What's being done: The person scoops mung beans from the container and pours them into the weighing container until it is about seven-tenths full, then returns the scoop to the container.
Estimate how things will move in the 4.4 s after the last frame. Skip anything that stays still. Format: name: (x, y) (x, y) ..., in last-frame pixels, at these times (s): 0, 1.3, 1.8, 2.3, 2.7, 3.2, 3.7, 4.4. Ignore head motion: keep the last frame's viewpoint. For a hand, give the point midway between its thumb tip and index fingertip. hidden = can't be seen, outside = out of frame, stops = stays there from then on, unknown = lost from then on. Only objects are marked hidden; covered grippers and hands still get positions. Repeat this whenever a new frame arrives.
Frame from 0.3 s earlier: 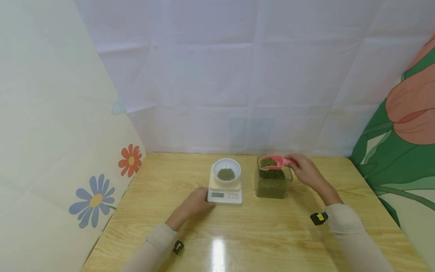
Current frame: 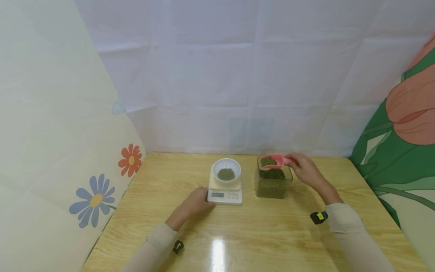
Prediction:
pink plastic scoop: (275, 161) (266, 157) (262, 157) (257, 157) (254, 157) (251, 158) (248, 159) (244, 160)
right hand: (288, 161) (278, 157) (274, 157) (269, 157) (265, 157) (261, 158) (258, 159) (254, 160)

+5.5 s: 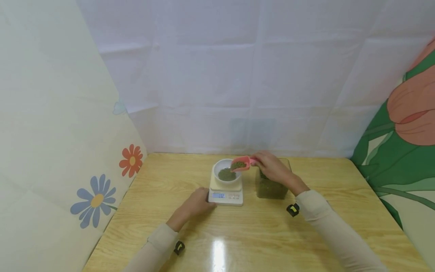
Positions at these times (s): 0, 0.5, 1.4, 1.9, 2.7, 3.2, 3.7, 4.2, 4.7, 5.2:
pink plastic scoop: (243, 163) (243, 163) (242, 165) (243, 164) (243, 165) (243, 166) (243, 166) (243, 167) (247, 166) (252, 164)
right hand: (253, 163) (252, 163) (251, 164) (251, 165) (252, 164) (252, 165) (252, 166) (253, 166) (258, 166) (264, 164)

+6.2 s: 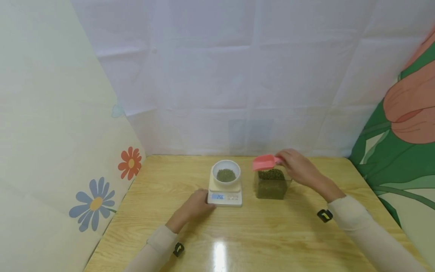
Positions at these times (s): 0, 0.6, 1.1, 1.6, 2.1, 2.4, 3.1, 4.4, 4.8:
pink plastic scoop: (266, 162) (276, 161) (280, 166) (281, 168) (281, 169) (281, 170) (279, 175) (275, 176) (274, 176)
right hand: (279, 162) (288, 161) (291, 163) (292, 167) (291, 167) (293, 168) (290, 174) (285, 175) (284, 175)

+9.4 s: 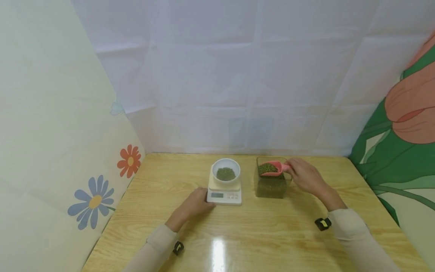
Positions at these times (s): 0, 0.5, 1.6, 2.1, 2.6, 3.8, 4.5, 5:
pink plastic scoop: (274, 168) (275, 167) (276, 163) (275, 162) (270, 160) (259, 157) (254, 156) (250, 158)
right hand: (288, 170) (290, 169) (291, 167) (289, 164) (284, 162) (272, 159) (266, 158) (262, 159)

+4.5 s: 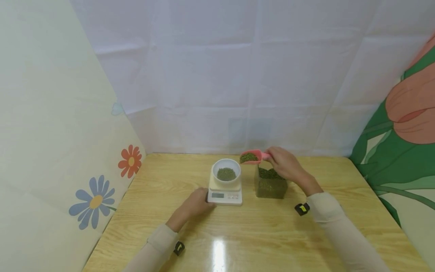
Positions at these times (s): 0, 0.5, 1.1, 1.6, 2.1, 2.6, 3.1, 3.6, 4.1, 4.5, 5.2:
pink plastic scoop: (254, 156) (251, 158) (248, 159) (247, 158) (246, 159) (244, 162) stops
right hand: (267, 158) (263, 159) (260, 160) (259, 160) (257, 160) (255, 162) stops

